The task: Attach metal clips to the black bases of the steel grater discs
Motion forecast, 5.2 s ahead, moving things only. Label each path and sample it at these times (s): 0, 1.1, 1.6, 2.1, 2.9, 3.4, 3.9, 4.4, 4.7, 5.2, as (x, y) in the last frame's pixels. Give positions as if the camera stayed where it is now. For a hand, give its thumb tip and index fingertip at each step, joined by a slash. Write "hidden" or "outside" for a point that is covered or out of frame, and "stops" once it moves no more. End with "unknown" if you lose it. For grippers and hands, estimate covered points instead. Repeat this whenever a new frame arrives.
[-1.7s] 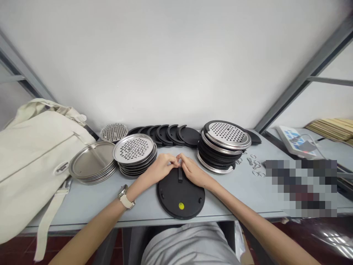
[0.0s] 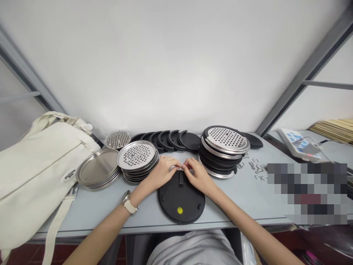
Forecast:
black round grater base: (181, 197) (182, 197) (181, 197) (181, 197) (176, 203) (180, 205) (179, 200) stops
small metal clip: (180, 168) (179, 168) (180, 168) (180, 168) (191, 175) (196, 175) (196, 178) (195, 181) stops
left hand: (179, 167)/(182, 170) (175, 166)/(177, 171) (176, 166)/(176, 172) (177, 167)/(177, 173) (185, 173)/(186, 174) (190, 207)/(194, 179) (192, 202)/(193, 174) (185, 230)/(186, 187) (185, 235)/(185, 187) (184, 232)/(186, 187)
right hand: (184, 166)/(184, 170) (183, 168)/(179, 171) (183, 168)/(179, 171) (184, 169)/(182, 172) (192, 176)/(191, 179) (197, 175)/(201, 182) (197, 178)/(202, 187) (196, 179)/(199, 188) (194, 179)/(198, 187) (193, 179)/(200, 190)

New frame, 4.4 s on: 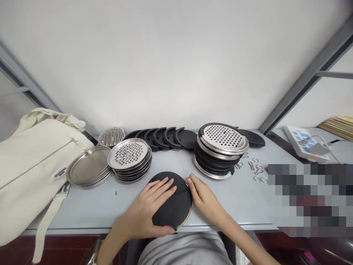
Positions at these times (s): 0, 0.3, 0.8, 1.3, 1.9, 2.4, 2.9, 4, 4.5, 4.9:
small metal clip: (187, 182) (186, 182) (185, 180) (186, 183) (193, 178) (193, 175) (186, 183) stops
right hand: (188, 180)/(191, 189) (187, 180)/(191, 189) (185, 180)/(192, 192) (189, 184)/(191, 193) (199, 176)/(195, 185) (196, 174)/(194, 175) (188, 180)/(190, 186) (188, 184)/(184, 183) (187, 185)/(183, 181) (189, 183)/(184, 181)

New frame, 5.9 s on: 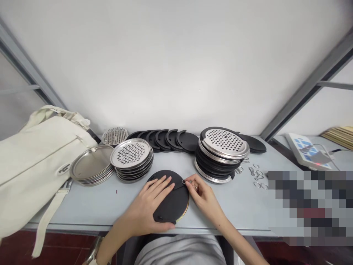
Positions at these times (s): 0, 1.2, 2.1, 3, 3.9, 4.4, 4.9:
right hand: (187, 182)/(186, 185) (186, 182)/(181, 179) (185, 184)/(181, 182) (186, 185)/(182, 180) (185, 189)/(182, 185) stops

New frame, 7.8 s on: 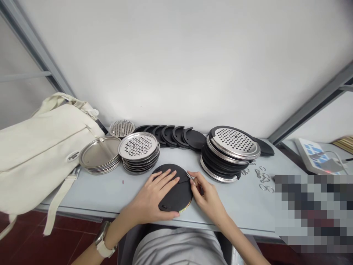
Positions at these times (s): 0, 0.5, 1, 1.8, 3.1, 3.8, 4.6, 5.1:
right hand: (191, 181)/(187, 176) (192, 180)/(187, 175) (193, 179)/(188, 178) (193, 176)/(190, 174) (192, 179)/(187, 173) (192, 177)/(189, 177) (192, 177)/(189, 173) (192, 174)/(188, 174)

